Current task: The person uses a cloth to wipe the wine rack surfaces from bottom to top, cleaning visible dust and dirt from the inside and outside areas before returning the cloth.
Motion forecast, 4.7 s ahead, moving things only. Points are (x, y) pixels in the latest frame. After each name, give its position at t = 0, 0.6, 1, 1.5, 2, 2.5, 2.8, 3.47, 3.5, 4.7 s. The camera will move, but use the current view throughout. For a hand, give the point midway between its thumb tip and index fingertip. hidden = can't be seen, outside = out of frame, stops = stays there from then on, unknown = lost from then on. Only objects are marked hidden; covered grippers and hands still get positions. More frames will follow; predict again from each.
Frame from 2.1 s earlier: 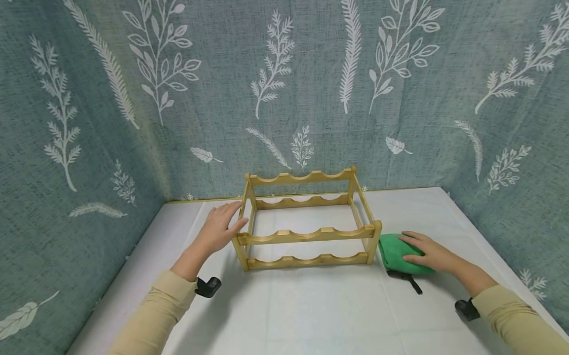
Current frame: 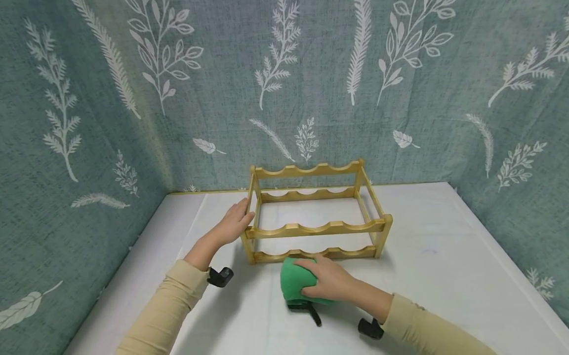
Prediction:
green cloth with black trim: (302, 281) (265, 275) (302, 275) (353, 273) (385, 275) (311, 282) (265, 277) (320, 273) (325, 273) (411, 226)
right hand: (289, 275) (257, 267) (292, 266) (344, 264) (373, 269) (301, 273) (258, 270) (312, 264) (316, 264) (401, 219)

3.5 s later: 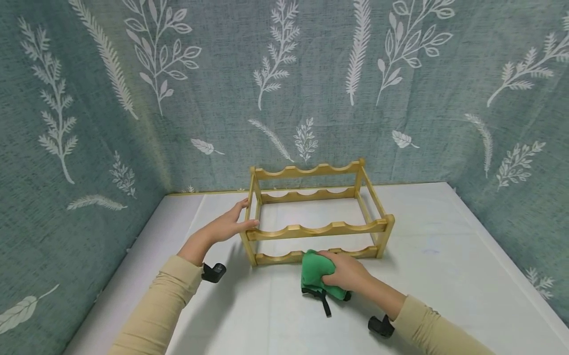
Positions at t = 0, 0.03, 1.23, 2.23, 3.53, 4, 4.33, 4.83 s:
green cloth with black trim: (320, 274) (325, 274) (412, 227) (406, 231) (267, 252) (349, 247) (398, 242) (331, 255)
right hand: (312, 265) (316, 265) (401, 219) (392, 222) (262, 247) (341, 238) (391, 233) (321, 246)

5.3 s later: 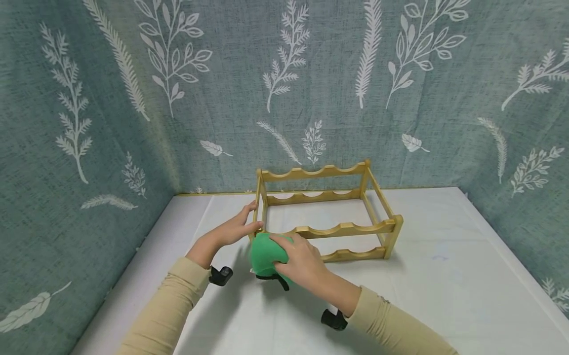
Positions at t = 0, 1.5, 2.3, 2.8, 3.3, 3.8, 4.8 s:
green cloth with black trim: (269, 256) (263, 282) (253, 252) (259, 279) (273, 247) (308, 178) (290, 223)
wooden wine rack: hidden hidden (321, 216) (321, 216) (322, 216) (326, 223) (341, 240)
right hand: (266, 248) (260, 272) (248, 244) (254, 271) (267, 234) (299, 165) (282, 215)

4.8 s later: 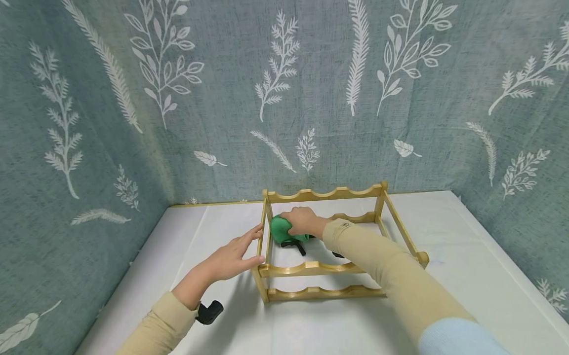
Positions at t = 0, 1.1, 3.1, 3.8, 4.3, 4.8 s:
green cloth with black trim: (285, 231) (364, 229) (335, 231) (298, 210) (352, 207) (345, 205)
right hand: (277, 223) (358, 222) (323, 214) (292, 199) (347, 192) (336, 192)

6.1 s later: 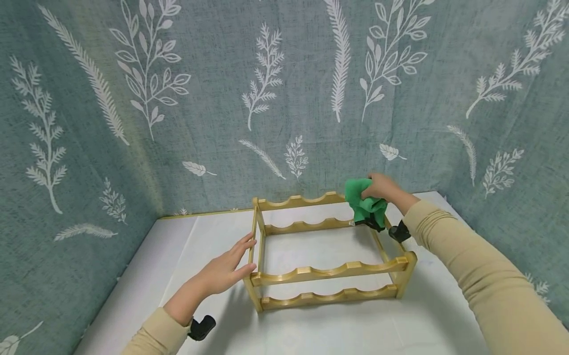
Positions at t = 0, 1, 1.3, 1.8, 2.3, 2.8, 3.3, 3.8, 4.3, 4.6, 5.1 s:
green cloth with black trim: (365, 203) (436, 207) (439, 225) (442, 254) (438, 260) (437, 262) (437, 262) (436, 261) (436, 261) (434, 262) (429, 262)
wooden wine rack: (326, 249) (325, 249) (323, 247) (316, 240) (320, 244) (320, 245) (320, 248) (320, 248) (321, 244) (321, 239) (324, 236)
left hand: (250, 251) (351, 267) (350, 268) (321, 259) (298, 253) (280, 249) (289, 249) (285, 278) (280, 268) (277, 257) (278, 250)
right hand: (356, 187) (436, 192) unknown

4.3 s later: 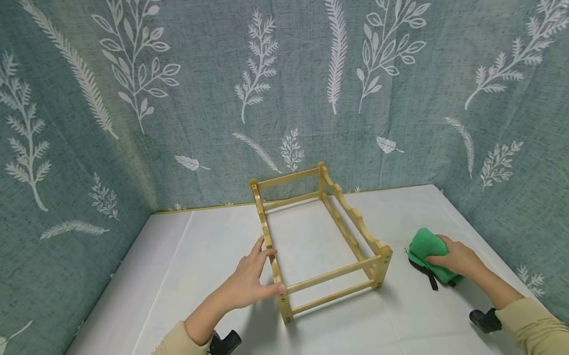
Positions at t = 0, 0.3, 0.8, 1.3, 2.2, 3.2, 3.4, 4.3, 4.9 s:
green cloth with black trim: (432, 255) (430, 257) (425, 257) (412, 246) (301, 314) (368, 321) (311, 326) (385, 310) (409, 272)
left hand: (275, 265) (272, 253) (272, 246) (269, 236) (268, 237) unknown
right hand: (423, 246) (422, 249) (420, 247) (397, 236) (296, 303) (351, 303) (299, 308) (374, 293) (395, 257)

